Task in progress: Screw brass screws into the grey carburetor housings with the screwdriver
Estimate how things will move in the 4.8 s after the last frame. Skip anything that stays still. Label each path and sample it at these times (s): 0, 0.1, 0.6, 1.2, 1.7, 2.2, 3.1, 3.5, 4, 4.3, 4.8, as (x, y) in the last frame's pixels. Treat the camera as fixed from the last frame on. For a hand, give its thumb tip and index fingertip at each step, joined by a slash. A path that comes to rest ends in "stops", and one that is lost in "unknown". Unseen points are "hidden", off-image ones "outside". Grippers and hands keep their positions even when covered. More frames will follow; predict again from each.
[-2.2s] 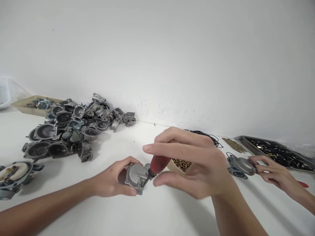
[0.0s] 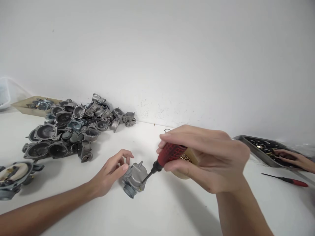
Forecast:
red-handled screwdriver: (162, 160) (161, 161) (162, 162) (159, 163) (163, 165) (162, 165) (162, 164) (163, 168) (164, 165) (161, 169) (160, 169)
left hand: (128, 161)/(132, 161) (129, 162)/(134, 163) (132, 162)/(136, 166) stops
right hand: (163, 163)/(160, 137) (159, 164)/(153, 142) (159, 166)/(154, 143) (164, 162)/(148, 146) (162, 174)/(150, 151) (166, 167)/(150, 151) (163, 173)/(146, 146) (164, 171)/(145, 156) (159, 181)/(148, 156) (160, 173)/(149, 163) (162, 170)/(145, 160)

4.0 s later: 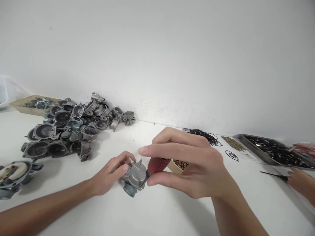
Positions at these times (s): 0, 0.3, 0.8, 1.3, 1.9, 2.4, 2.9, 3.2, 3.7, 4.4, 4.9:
red-handled screwdriver: (156, 167) (153, 170) (154, 171) (157, 166) (156, 166) (156, 168) (157, 171) (159, 170) (171, 172) (196, 155) (198, 159)
left hand: (129, 162)/(135, 164) (129, 162)/(135, 165) (129, 162)/(135, 164) (129, 162)/(134, 164) (129, 163)/(134, 164) (131, 164)/(136, 163) (133, 164)/(139, 164) (134, 166)/(139, 164) (135, 167)/(139, 162) (128, 162)/(141, 163) (124, 150)/(136, 157)
right hand: (151, 182)/(140, 157) (152, 174)/(140, 165) (154, 171)/(137, 162) (151, 175)/(138, 162) (149, 176)/(135, 155) (153, 178)/(134, 157) (150, 186)/(138, 174) (160, 186)/(142, 176) (170, 199)/(176, 179) (198, 157)/(199, 160) (146, 213)/(124, 164)

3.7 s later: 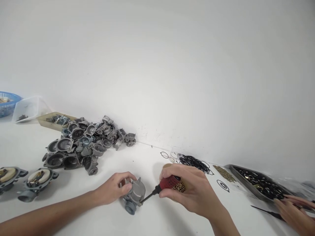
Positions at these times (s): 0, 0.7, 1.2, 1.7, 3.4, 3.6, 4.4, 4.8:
red-handled screwdriver: (161, 186) (185, 179) (186, 183) stops
grey carburetor with cover: (134, 195) (134, 196) (134, 197) (175, 180) (242, 210) stops
carburetor body with cream float: (38, 184) (38, 184) (38, 184) (38, 184) hidden (118, 179) (129, 185) (129, 185)
left hand: (134, 183)/(136, 181) (130, 176)/(138, 181) (126, 167)/(133, 176) (127, 167)/(132, 176) unknown
right hand: (159, 194)/(163, 183) (184, 179)/(185, 182) (140, 226)/(126, 179) (172, 192)/(174, 162) unknown

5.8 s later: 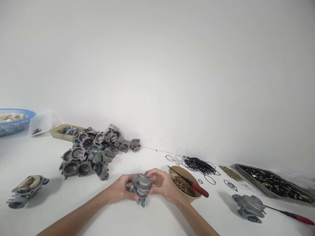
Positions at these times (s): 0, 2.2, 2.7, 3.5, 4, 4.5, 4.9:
red-handled screwdriver: (192, 184) (199, 177) (196, 177) (197, 187) (183, 191) (174, 195) (175, 194)
carburetor body with cream float: (140, 193) (142, 203) (142, 201) (142, 197) (138, 195) (135, 190) (136, 190)
grey carburetor bowl cover: (143, 184) (143, 193) (143, 192) (144, 191) (142, 188) (139, 183) (140, 183)
small brass screw: hidden hidden hidden (163, 186) (156, 191) (150, 196) (150, 196)
left hand: (141, 202)/(145, 180) (136, 192)/(141, 184) unknown
right hand: (149, 194)/(147, 178) (198, 167)/(201, 174) (195, 167)/(198, 174) (201, 174)/(202, 179) (185, 178)/(184, 183) (175, 182)/(176, 189) (175, 182)/(176, 188)

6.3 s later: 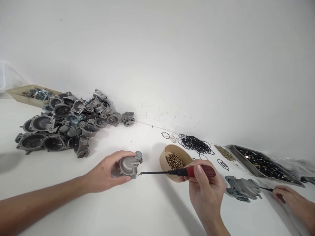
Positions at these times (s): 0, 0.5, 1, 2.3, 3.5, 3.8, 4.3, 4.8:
red-handled screwdriver: (184, 172) (181, 170) (180, 170) (196, 157) (207, 171) (185, 176) (182, 176) (180, 175)
small brass screw: hidden hidden hidden hidden (157, 162) (137, 174) stops
left hand: (129, 177)/(134, 156) (129, 177)/(135, 156) (129, 178)/(135, 157) (124, 174)/(129, 151) (124, 175)/(129, 165) stops
right hand: (195, 163)/(191, 166) (192, 162)/(189, 165) (191, 162)/(187, 165) (198, 151)/(200, 154) (219, 163)/(216, 166) (198, 169)/(192, 170) (194, 169)/(189, 170) (192, 169)/(188, 169)

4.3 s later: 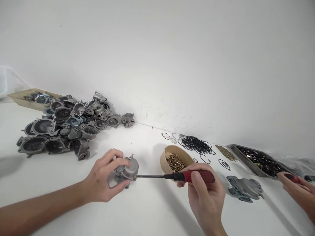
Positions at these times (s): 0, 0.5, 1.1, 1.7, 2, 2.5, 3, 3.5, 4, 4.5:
red-handled screwdriver: (181, 176) (179, 176) (177, 178) (196, 154) (198, 149) (161, 158) (157, 155) (155, 155) (154, 158) (154, 159)
left hand: (125, 176)/(128, 166) (125, 176)/(128, 166) (124, 174)/(128, 167) (116, 159)/(130, 167) (128, 183)/(134, 165) (131, 183)/(133, 168) (129, 184)/(132, 168) (129, 184)/(132, 168) (131, 184)/(132, 167) (133, 188)/(132, 168)
right hand: (194, 169)/(188, 170) (191, 169)/(187, 170) (187, 170)/(184, 171) (209, 144)/(211, 138) (198, 138)/(201, 124) (161, 150)/(156, 143) (157, 147)/(153, 140) (154, 152)/(147, 138) (154, 159)/(146, 135) (149, 164)/(147, 142)

